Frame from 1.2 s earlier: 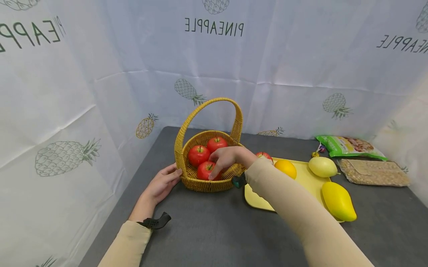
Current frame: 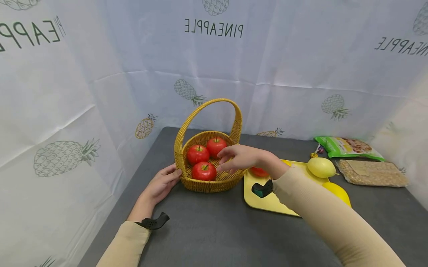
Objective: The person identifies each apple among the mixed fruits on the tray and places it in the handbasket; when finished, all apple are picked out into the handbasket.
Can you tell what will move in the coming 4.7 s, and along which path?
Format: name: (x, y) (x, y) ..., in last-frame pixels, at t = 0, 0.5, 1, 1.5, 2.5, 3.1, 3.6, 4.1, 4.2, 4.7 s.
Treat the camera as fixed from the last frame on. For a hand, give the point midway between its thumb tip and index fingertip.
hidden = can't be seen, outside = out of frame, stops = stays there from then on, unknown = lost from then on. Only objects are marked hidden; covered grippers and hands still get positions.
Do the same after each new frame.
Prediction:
red apple: (259, 170) (259, 170) (259, 170) (263, 164) (263, 163) (267, 166) (268, 168) (268, 162) (269, 161) (262, 157)
right hand: (217, 165) (233, 158) (248, 153) (265, 161) (264, 159) (266, 165) (264, 170) (266, 165) (267, 163) (266, 157)

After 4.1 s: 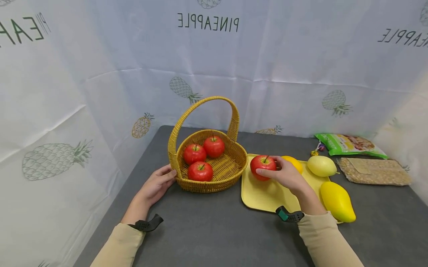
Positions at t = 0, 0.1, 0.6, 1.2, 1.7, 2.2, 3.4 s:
red apple: (263, 167) (264, 165) (260, 160) (248, 161) (241, 155) (231, 158) (223, 166)
right hand: (264, 164) (265, 163) (264, 157) (251, 158) (241, 153) (232, 155) (222, 165)

